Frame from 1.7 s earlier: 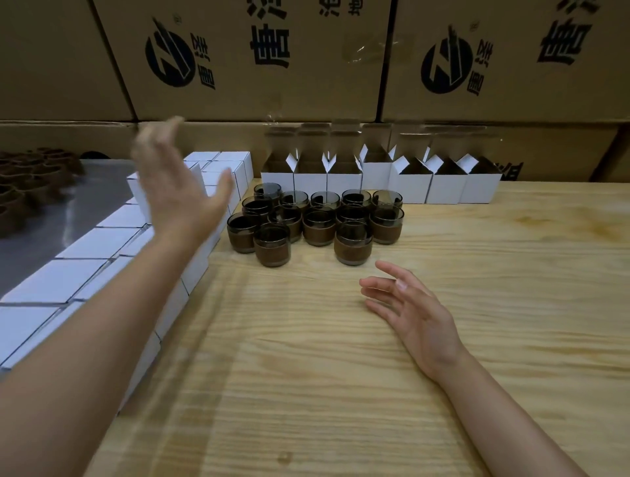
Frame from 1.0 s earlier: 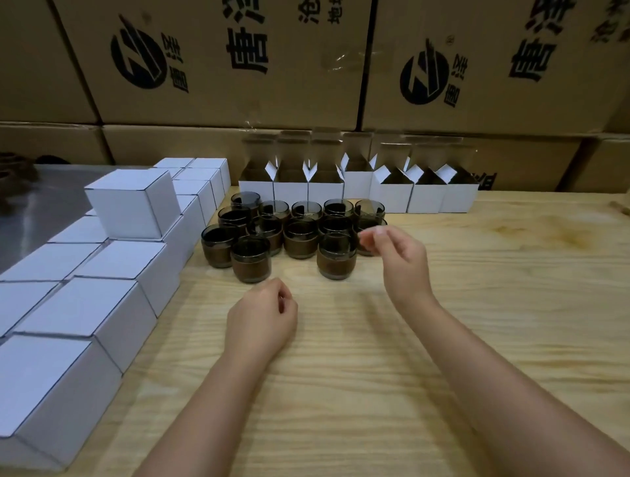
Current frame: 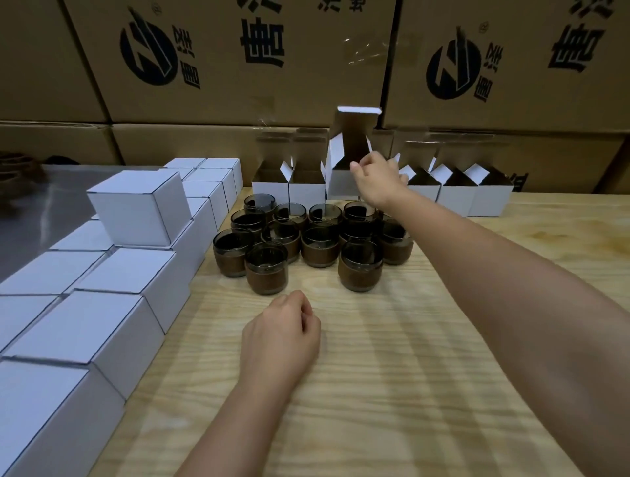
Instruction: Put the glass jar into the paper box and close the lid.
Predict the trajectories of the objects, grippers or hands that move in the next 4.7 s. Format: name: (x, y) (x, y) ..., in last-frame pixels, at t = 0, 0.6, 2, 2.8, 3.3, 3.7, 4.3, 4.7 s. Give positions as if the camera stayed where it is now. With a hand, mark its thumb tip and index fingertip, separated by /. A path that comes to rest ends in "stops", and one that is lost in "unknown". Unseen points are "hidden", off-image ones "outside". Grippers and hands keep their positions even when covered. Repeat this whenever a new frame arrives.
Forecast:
white paper box: (351, 169) (370, 318) (390, 344) (386, 344) (389, 347) (392, 348) (386, 346) (382, 342)
smoky glass jar with brown sleeve: (232, 253) (232, 253) (232, 253) (235, 254) (245, 223) (397, 278) (391, 313) (391, 315)
left hand: (306, 309)/(309, 312) (377, 359)/(320, 250) (370, 353)/(331, 297) (218, 264)/(220, 243) (239, 222)/(242, 223) (405, 268)/(411, 274) (400, 304)/(379, 313) (386, 294)/(372, 304)
right hand: (353, 160)/(357, 166) (384, 295)/(388, 314) (417, 304)/(394, 268) (412, 314)/(394, 271) (414, 312)/(394, 271) (414, 304)/(394, 271) (419, 304)/(389, 271) (415, 300)/(390, 270)

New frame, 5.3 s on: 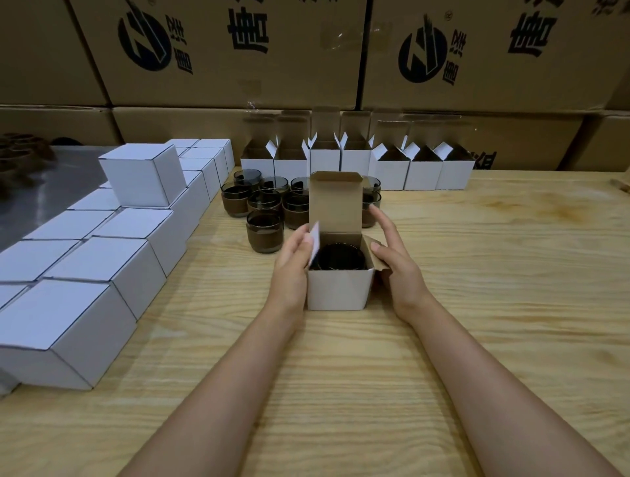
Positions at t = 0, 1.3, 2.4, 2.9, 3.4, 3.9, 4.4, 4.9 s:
white paper box: (340, 274) (341, 277) (329, 263) (114, 99) (41, 160) (85, 177) (77, 176) (77, 176)
left hand: (307, 236)/(316, 222) (312, 238)/(325, 229) (366, 285)/(329, 251) (146, 106)/(95, 73) (59, 148)/(22, 135) (92, 155)/(94, 169) (142, 124)/(135, 100) (275, 260)/(272, 254)
right hand: (368, 244)/(364, 206) (349, 258)/(352, 246) (357, 247)/(334, 233) (360, 244)/(328, 238) (358, 243)/(324, 241) (360, 239)/(325, 241) (360, 236)/(326, 239) (351, 250)/(327, 241)

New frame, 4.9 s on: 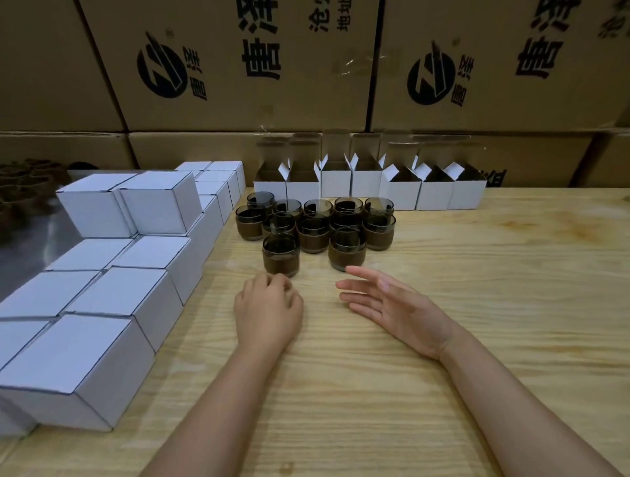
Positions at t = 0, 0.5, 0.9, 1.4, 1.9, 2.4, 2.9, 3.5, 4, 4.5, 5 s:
white paper box: (271, 183) (271, 183) (270, 180) (258, 147) (343, 253) (338, 279) (346, 275) (353, 283) (370, 307) (367, 306) (363, 308)
left hand: (292, 287)/(288, 281) (298, 284)/(289, 276) (296, 299)/(289, 295) (298, 286)/(289, 280) (288, 271)/(290, 281) (335, 288)/(320, 238) (352, 288)/(345, 244) (312, 263)/(309, 269) (330, 294)/(348, 255) (229, 238)/(227, 214) (239, 227)/(241, 217)
right hand: (372, 280)/(346, 269) (284, 190)/(290, 207) (261, 179)/(275, 183) (251, 132)/(261, 145) (364, 268)/(353, 260) (355, 289)/(345, 268) (359, 274)/(356, 252) (395, 260)/(395, 264) (406, 274)/(380, 248) (406, 286)/(379, 249) (403, 285)/(377, 250)

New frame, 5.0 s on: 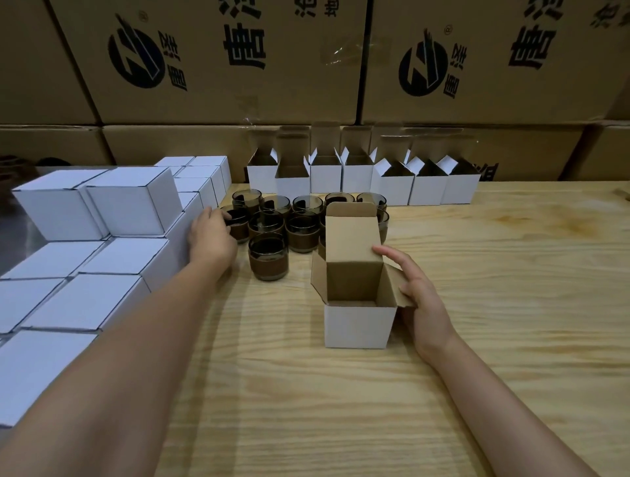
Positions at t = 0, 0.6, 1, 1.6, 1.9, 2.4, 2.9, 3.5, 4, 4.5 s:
smoky glass jar with brown sleeve: (235, 224) (235, 254) (224, 237) (362, 253) (359, 281) (360, 286) (357, 290) (357, 290) hidden hidden
left hand: (223, 226)/(226, 215) (251, 228)/(240, 239) (240, 224)/(228, 228) (363, 245)/(382, 215) (363, 281)/(388, 254) (357, 293)/(383, 264) (306, 224)/(311, 203) (324, 273)/(325, 248) (327, 270)/(330, 252) (320, 267)/(328, 261)
right hand: (399, 286)/(371, 249) (400, 286)/(371, 249) (400, 285)/(371, 248) (399, 284)/(374, 249) (399, 286)/(373, 247) (394, 288)/(373, 248) (396, 288)/(368, 250) (409, 264)/(391, 233) (365, 276)/(369, 236) (364, 297)/(362, 276)

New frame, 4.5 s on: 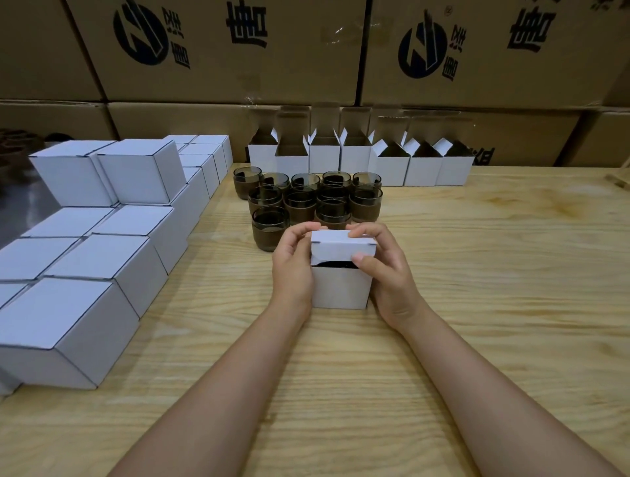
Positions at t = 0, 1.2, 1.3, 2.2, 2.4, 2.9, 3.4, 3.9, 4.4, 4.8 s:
white paper box: (342, 271) (340, 268) (340, 264) (115, 195) stops
white paper box: (292, 158) (292, 158) (292, 158) (292, 158) (292, 158) (292, 158) (292, 158) (292, 158) (283, 154) (308, 125)
left hand: (314, 234)/(321, 228) (353, 233)/(346, 247) (385, 281)/(345, 252) (135, 200)/(104, 166) (139, 197)/(106, 165) (224, 183)/(230, 178) (281, 264)/(280, 262) stops
right hand: (352, 256)/(350, 238) (359, 252)/(351, 222) (359, 251)/(351, 222) (369, 240)/(344, 230) (368, 242)/(343, 230) (365, 242)/(342, 232) (339, 244)/(325, 242) (289, 161)/(298, 181) (287, 157)/(301, 162) (321, 134)/(326, 134)

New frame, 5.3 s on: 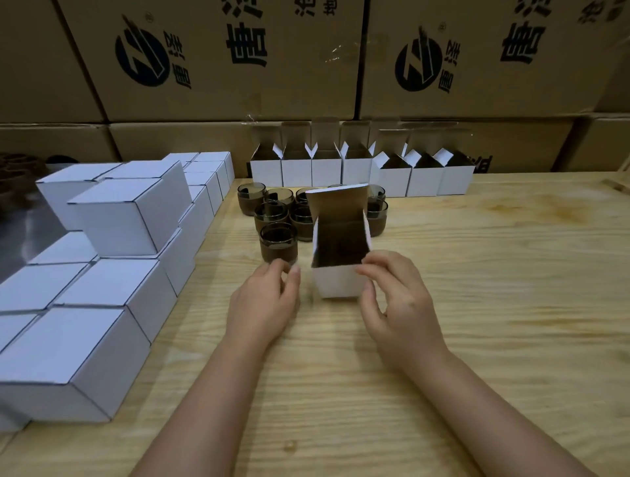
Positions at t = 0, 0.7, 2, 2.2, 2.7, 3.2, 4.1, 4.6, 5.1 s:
white paper box: (342, 264) (347, 279) (350, 294) (350, 293) (349, 292) (349, 292) (351, 296) (351, 299) (340, 299)
smoky glass jar with brown sleeve: (252, 199) (252, 199) (252, 199) (252, 199) (252, 199) (249, 200) (349, 222) (350, 255) (347, 274)
left hand: (294, 265)/(292, 271) (323, 280)/(318, 230) (318, 269)/(326, 244) (306, 259)/(307, 236) (230, 222)/(224, 188) (246, 203)/(241, 196) (369, 212)/(346, 216) (363, 252)/(336, 258) (361, 285)/(348, 279)
right hand: (371, 279)/(360, 268) (349, 266)/(353, 235) (365, 262)/(359, 238) (367, 272)/(360, 238) (369, 275)/(360, 237) (369, 278)/(358, 240) (368, 267)/(361, 235) (375, 263)/(358, 235) (382, 266)/(356, 235)

